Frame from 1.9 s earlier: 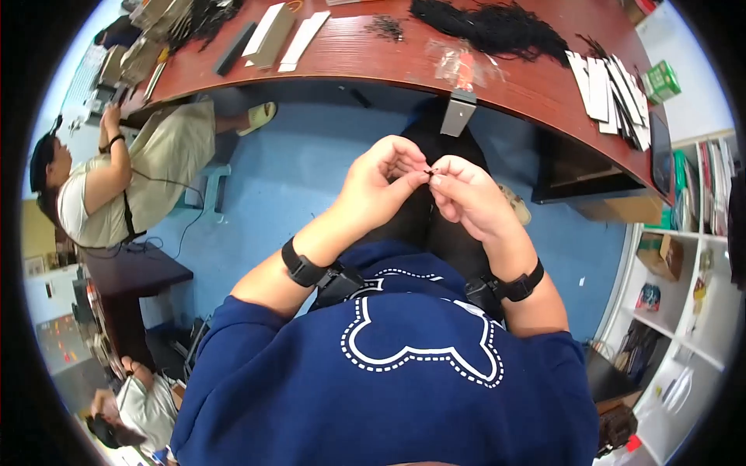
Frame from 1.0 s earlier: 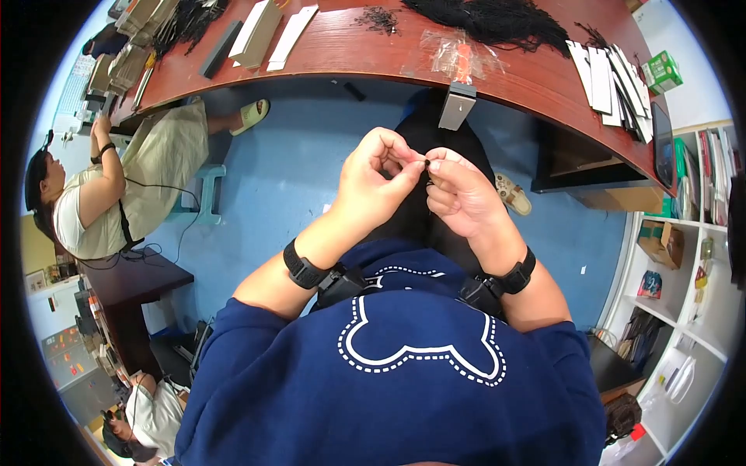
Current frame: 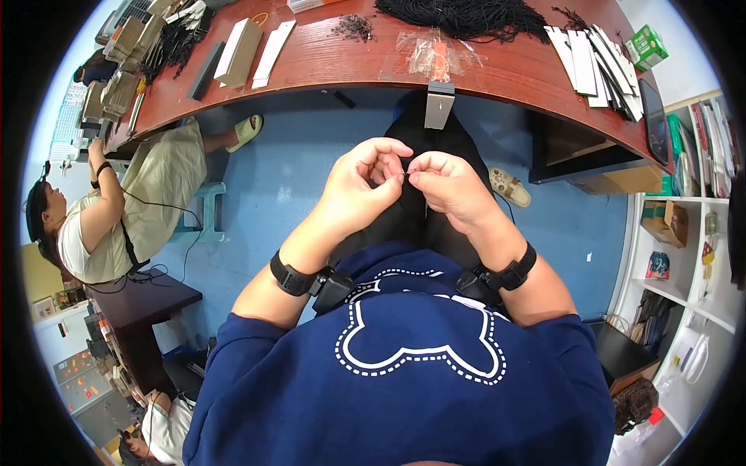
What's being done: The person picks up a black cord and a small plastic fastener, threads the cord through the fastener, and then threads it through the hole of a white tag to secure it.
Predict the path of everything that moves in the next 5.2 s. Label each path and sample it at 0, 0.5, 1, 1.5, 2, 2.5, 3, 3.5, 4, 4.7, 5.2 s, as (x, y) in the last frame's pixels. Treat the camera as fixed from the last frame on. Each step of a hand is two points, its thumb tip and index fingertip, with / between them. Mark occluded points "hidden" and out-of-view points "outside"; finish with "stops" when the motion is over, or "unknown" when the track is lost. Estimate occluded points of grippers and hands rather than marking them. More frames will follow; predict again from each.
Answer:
white paper tag with grey back: (438, 111) (438, 111) (438, 111) (438, 111) (438, 111) (438, 111) (441, 113) (438, 118) (438, 118) (440, 117) (417, 128)
black cord: (407, 175) (410, 170) (405, 170) (403, 169) (438, 141) (443, 126) (441, 126) (441, 121) (440, 122) (441, 134) (448, 140)
small wooden-handled hook tool: (427, 205) (429, 204) (434, 169) (435, 166) (442, 153) (449, 141) (455, 129) (455, 128) (455, 130) hidden hidden
left hand: (404, 180)/(406, 154) (403, 174)/(399, 163) (399, 170)/(402, 173) (391, 164)/(388, 166) (419, 174)/(418, 177) (419, 138)/(417, 102) (426, 138)/(428, 97) (424, 140)/(426, 102) (432, 137)/(431, 93) (431, 119)/(431, 107) (441, 122)/(439, 124)
right hand: (413, 175)/(409, 172) (418, 168)/(415, 166) (410, 170)/(409, 166) (412, 172)/(414, 174) (455, 125)/(446, 120) (449, 125)/(457, 101) (445, 130)/(450, 105) (444, 129)/(451, 105) (444, 130)/(449, 107) (448, 133)/(445, 130) (452, 129)/(455, 148)

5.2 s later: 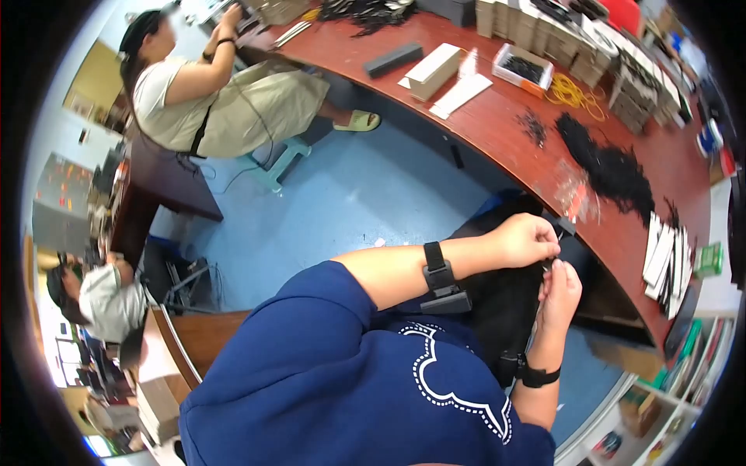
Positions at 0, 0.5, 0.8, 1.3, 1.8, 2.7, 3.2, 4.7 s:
white paper tag with grey back: (534, 241) (510, 238) (504, 269) (492, 317) (618, 270) hidden hidden hidden
white paper tag with grey back: (463, 94) (463, 94) (463, 94) (463, 94) (463, 94) (524, 235) (540, 246) (546, 233)
black cord: (549, 264) (534, 284) (507, 296) (556, 275) (610, 248) hidden hidden hidden
left hand: (553, 249)/(550, 249) (532, 282)/(540, 285) (500, 298)/(497, 292) (513, 270)/(508, 272) (544, 219)/(544, 199) (522, 252)/(518, 242) (539, 245)/(537, 243) (603, 239)/(605, 247)
right hand: (556, 258)/(549, 273) (530, 274)/(531, 279) (498, 290)/(499, 285) (509, 292)/(500, 294) (614, 280)/(618, 263) (553, 276)/(556, 264) (553, 249)/(554, 247) (605, 299)/(608, 296)

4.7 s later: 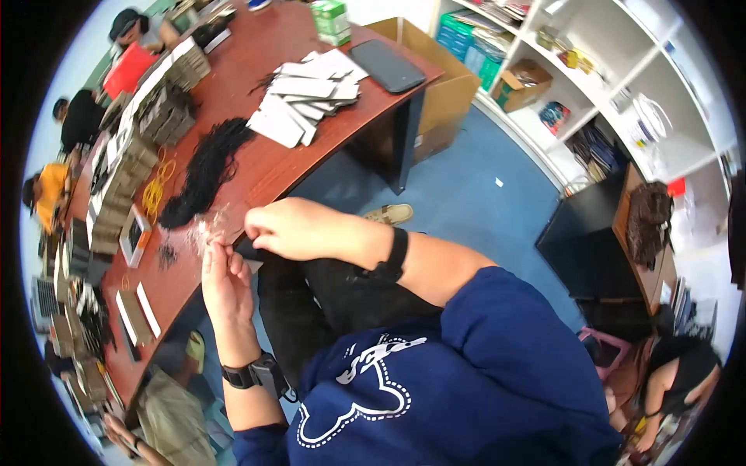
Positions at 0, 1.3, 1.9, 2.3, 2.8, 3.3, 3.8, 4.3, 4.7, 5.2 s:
black cord: hidden (208, 306) (242, 305) (239, 298) (242, 297) (237, 298) (241, 303) (242, 299) (248, 304) (246, 304)
left hand: (211, 244)/(221, 238) (186, 316)/(189, 308) (241, 308)/(243, 297) (242, 305)/(239, 297) (156, 269)/(152, 268) (210, 302)/(207, 292) (242, 311)/(233, 297) (252, 313)/(251, 312) (245, 311)/(242, 311) (246, 315)/(240, 313)
right hand: (260, 244)/(262, 235) (293, 209)/(296, 230) (241, 292)/(246, 308) (238, 296)/(241, 305) (243, 294)/(246, 299) (238, 295)/(239, 299) (244, 302)/(245, 302) (245, 303)/(248, 304) (251, 305)/(256, 308) (249, 304)/(250, 305)

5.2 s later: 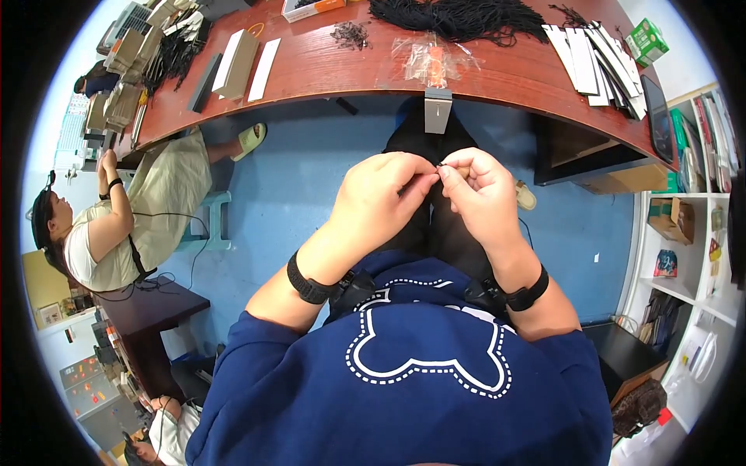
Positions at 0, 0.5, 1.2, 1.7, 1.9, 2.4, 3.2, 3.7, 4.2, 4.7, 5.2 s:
black cord: (439, 168) (435, 170) (428, 180) (418, 199) (418, 205) (426, 186) (438, 178) (438, 174) (433, 185) (436, 186) (431, 180)
small wooden-handled hook tool: (462, 172) hidden hidden (444, 164) (436, 173) (443, 174) (456, 176) (460, 179) (455, 190) (447, 197) (439, 205)
left hand: (429, 177)/(425, 170) (418, 155)/(421, 149) (420, 180)/(424, 177) (426, 207)/(427, 209) (420, 217)/(416, 214) (419, 189)/(419, 190) (422, 183)/(416, 182) (422, 179)/(421, 175) (426, 190)/(427, 180) (417, 180)/(416, 179) (417, 179)/(418, 172)
right hand: (442, 170)/(441, 172) (439, 174)/(442, 174) (440, 177)/(441, 176) (433, 197)/(431, 192) (425, 207)/(424, 203) (437, 191)/(439, 185) (436, 183)/(445, 178) (438, 177)/(446, 172) (438, 190)/(440, 182) (445, 187)/(447, 185) (443, 188)/(441, 153)

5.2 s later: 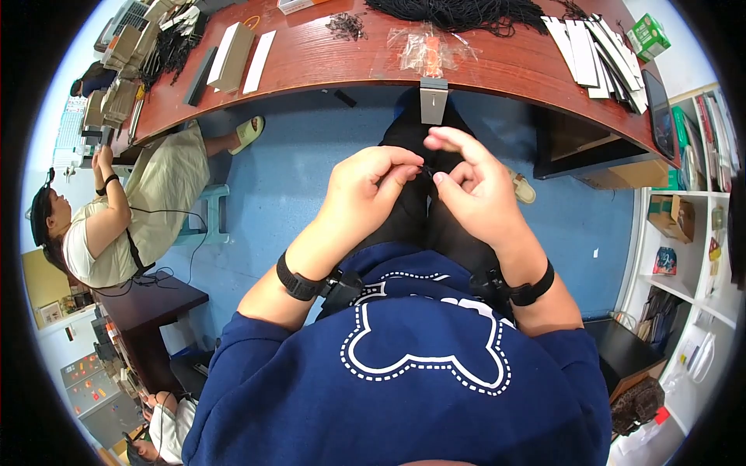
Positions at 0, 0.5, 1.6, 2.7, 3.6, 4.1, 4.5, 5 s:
black cord: (425, 170) (423, 180) (422, 156) (430, 197) (428, 180) (423, 184) (415, 183) (411, 192)
small wooden-handled hook tool: (434, 196) (426, 204) (446, 162) hidden hidden hidden hidden hidden
left hand: (411, 170)/(413, 163) (410, 175)/(413, 172) (407, 159)/(406, 152) (414, 173)/(417, 173) (421, 176)/(426, 170) (418, 189)/(417, 181) (410, 186)/(405, 177) (409, 194)/(402, 188)
right hand: (438, 179)/(436, 143) (424, 190)/(424, 181) (420, 165)/(423, 158) (425, 182)/(422, 177) (427, 183)/(420, 177) (425, 182)/(419, 187) (419, 185)/(416, 192) (412, 190)/(409, 197)

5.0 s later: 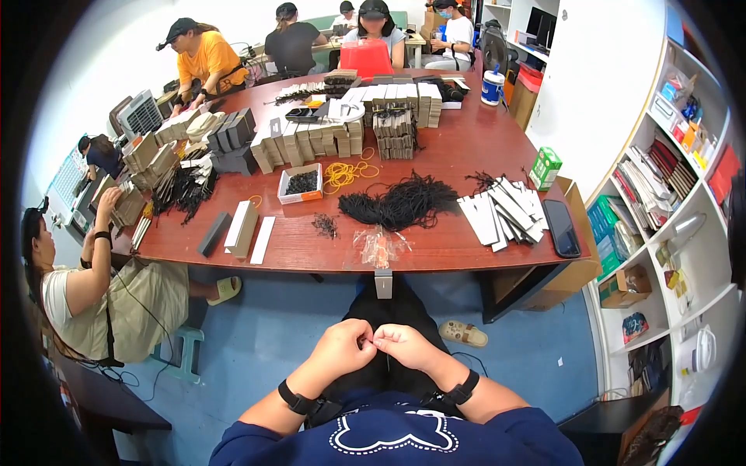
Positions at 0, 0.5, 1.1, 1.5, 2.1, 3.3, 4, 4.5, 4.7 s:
black cord: (373, 341) (378, 338) (378, 337) hidden hidden (355, 361) (368, 341) (364, 325) (362, 323)
left hand: (372, 342)/(367, 339) (375, 340)/(373, 339) (375, 339)/(379, 326) (368, 326)/(372, 312) (371, 321)/(373, 317) (354, 357)/(354, 365) (362, 334)/(362, 343) (356, 333)/(360, 322) (353, 328)/(355, 319)
right hand: (373, 341)/(372, 346) (381, 339)/(377, 343) (381, 340)/(380, 340) (376, 332)/(377, 332) (382, 320)/(382, 319) (359, 367)/(362, 364) (373, 342)/(373, 340) (371, 331)/(370, 328) (369, 327)/(368, 323)

